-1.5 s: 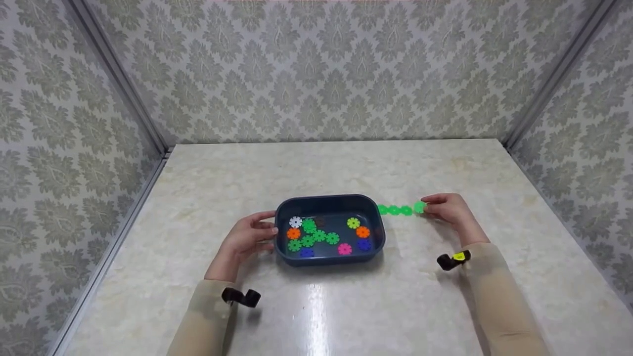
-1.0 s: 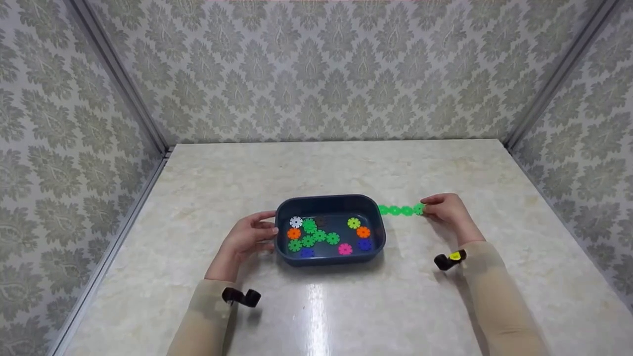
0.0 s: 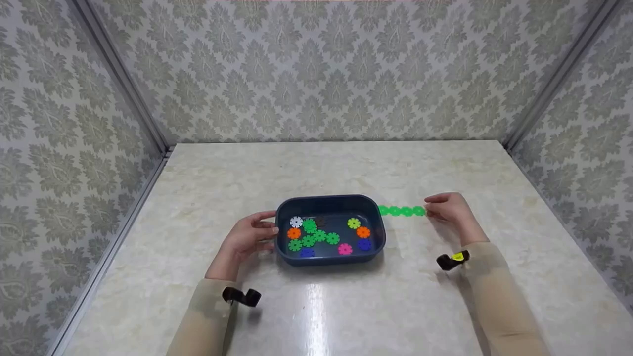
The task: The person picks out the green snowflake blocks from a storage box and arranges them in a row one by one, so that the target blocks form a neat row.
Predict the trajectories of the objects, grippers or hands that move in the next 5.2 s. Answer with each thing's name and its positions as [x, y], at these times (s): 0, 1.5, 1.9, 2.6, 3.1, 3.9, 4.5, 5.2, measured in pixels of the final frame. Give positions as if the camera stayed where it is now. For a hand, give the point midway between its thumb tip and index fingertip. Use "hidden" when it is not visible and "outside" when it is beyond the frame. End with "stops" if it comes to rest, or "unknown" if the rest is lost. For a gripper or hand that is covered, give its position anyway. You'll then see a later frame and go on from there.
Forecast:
green snowflake block: [333, 238] [333, 238] [333, 238] [333, 238] [333, 238] [335, 238] [335, 237] [344, 229]
right hand: [420, 201] [379, 192] [359, 198] [333, 216] [325, 228] [325, 237] [329, 233] [339, 224]

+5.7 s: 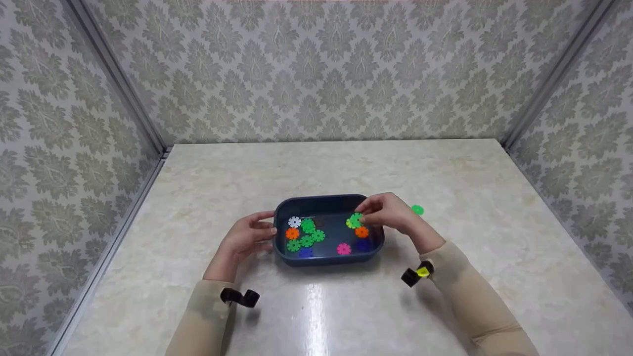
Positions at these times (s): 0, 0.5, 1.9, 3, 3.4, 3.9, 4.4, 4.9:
green snowflake block: [357, 220] [371, 214] [424, 202] [429, 209] stops
right hand: [353, 215] [367, 209] [419, 196] [426, 203] [427, 203] [429, 201] [421, 195] [409, 191]

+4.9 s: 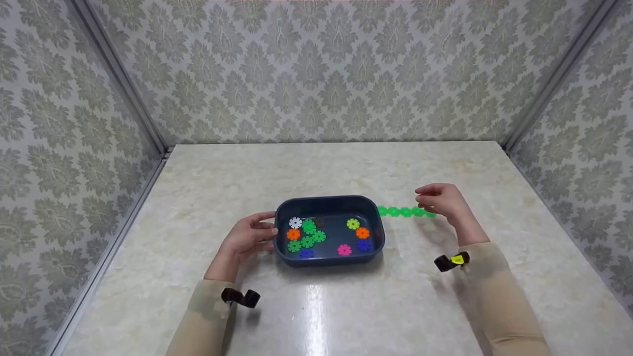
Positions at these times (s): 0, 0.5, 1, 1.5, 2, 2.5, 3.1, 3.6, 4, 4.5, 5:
green snowflake block: [319, 236] [319, 236] [319, 236] [319, 236] [319, 236] [319, 236] [322, 237] [323, 238] [328, 234] [341, 224] [364, 214]
right hand: [410, 193] [391, 192] [362, 199] [334, 212] [316, 225] [311, 231] [313, 236] [318, 234] [323, 229] [336, 220] [360, 209]

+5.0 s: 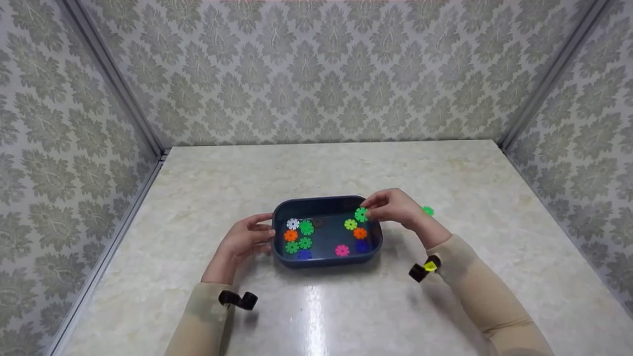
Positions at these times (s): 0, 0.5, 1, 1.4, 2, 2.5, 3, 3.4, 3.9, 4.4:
green snowflake block: [361, 215] [384, 208] [408, 201] [425, 200] [440, 205] [440, 208] stops
right hand: [358, 210] [380, 203] [404, 195] [421, 194] [436, 200] [437, 203] [439, 205] [440, 203] [431, 195] [409, 189]

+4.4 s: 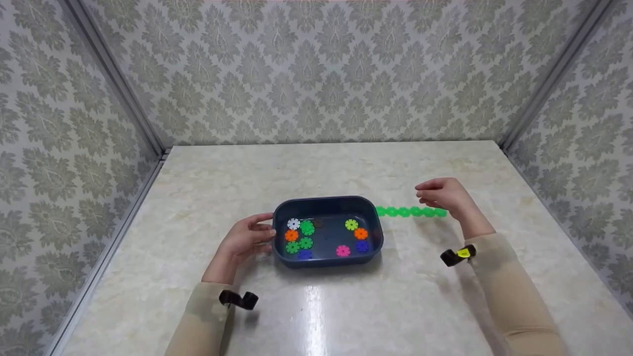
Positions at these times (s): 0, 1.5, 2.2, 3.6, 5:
green snowflake block: [308, 227] [308, 227] [308, 227] [311, 233] [357, 213]
right hand: [410, 189] [320, 205] [300, 218] [309, 230] [352, 209]

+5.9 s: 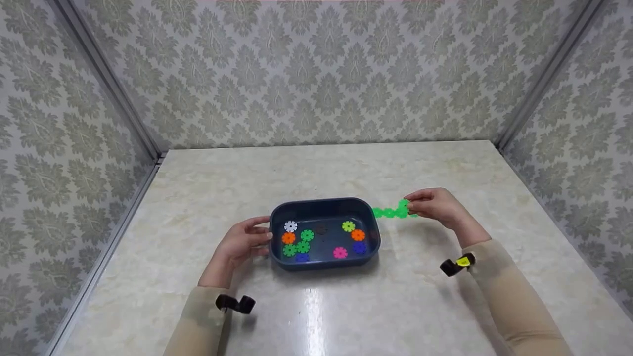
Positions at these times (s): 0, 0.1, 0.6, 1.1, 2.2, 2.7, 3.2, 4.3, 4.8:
green snowflake block: [405, 205] [410, 204] [436, 202] [449, 208] stops
right hand: [400, 200] [406, 198] [430, 197] [446, 203] [440, 198] [418, 191] [387, 192] [315, 213] [300, 225]

